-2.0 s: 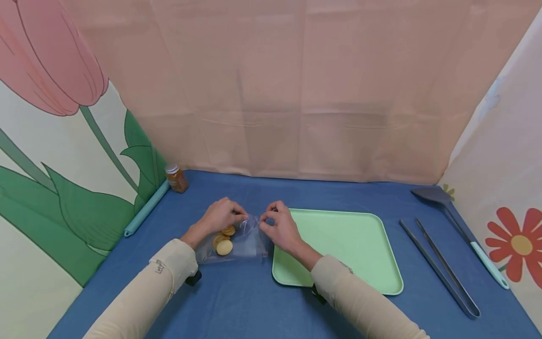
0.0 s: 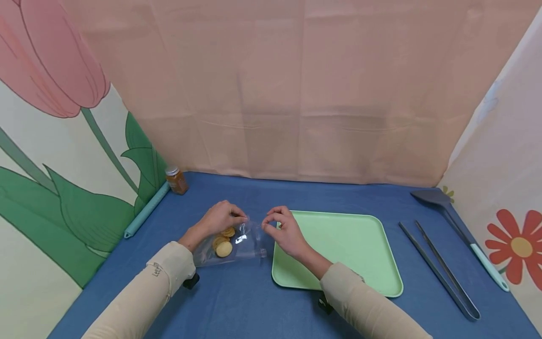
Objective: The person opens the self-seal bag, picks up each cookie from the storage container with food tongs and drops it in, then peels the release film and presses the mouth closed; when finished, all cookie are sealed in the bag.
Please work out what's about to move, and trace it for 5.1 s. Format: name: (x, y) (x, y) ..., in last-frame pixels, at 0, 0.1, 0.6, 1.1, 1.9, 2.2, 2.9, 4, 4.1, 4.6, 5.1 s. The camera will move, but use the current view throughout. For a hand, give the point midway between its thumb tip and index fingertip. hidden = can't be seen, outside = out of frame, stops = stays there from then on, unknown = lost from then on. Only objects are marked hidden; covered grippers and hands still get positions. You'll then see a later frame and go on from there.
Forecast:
thin clear release film strip: hidden hidden hidden (257, 230) (258, 229) (261, 231) (264, 234) (248, 252) stops
right hand: (259, 226) (258, 226) (258, 227) (260, 228) (266, 229) (269, 228) (276, 232) (292, 243) (288, 244) (260, 238) (258, 234)

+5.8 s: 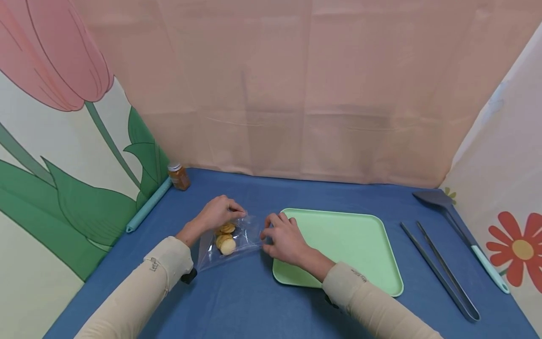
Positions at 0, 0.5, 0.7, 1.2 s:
right hand: (258, 243) (260, 246) (260, 248) (259, 256)

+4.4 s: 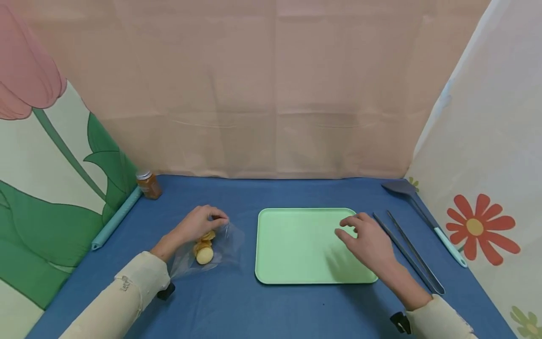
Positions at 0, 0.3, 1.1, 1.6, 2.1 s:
clear self-seal bag with cookies: (208, 249) (208, 246) (211, 240) (211, 239) (236, 209)
left hand: (225, 222) (221, 217) (213, 211) (209, 210) (206, 188)
right hand: (334, 231) (278, 246) (219, 257) (225, 248) (257, 212)

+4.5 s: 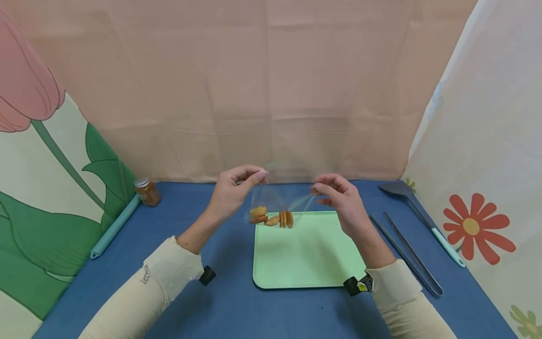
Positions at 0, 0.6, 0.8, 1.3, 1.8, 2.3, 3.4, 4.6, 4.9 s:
clear self-seal bag with cookies: (279, 202) (279, 202) (284, 198) (293, 205) (292, 207) (293, 205) (280, 210) stops
left hand: (262, 176) (257, 176) (257, 175) (260, 183) (256, 183) (264, 174) (273, 186) (264, 182) (259, 182)
right hand: (312, 184) (315, 183) (317, 179) (327, 177) (328, 182) (327, 182) (285, 190) (297, 196) (304, 197)

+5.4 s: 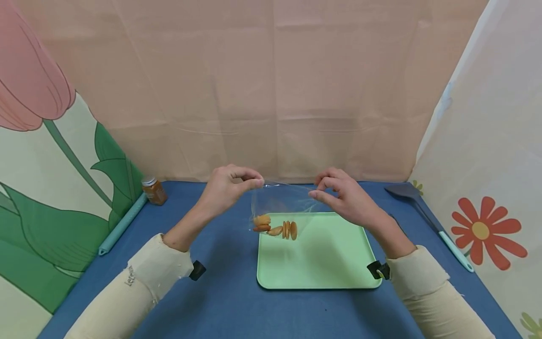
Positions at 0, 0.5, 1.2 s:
clear self-seal bag with cookies: (280, 210) (280, 208) (259, 208)
left hand: (260, 183) (253, 185) (227, 189)
right hand: (312, 200) (309, 194) (288, 192)

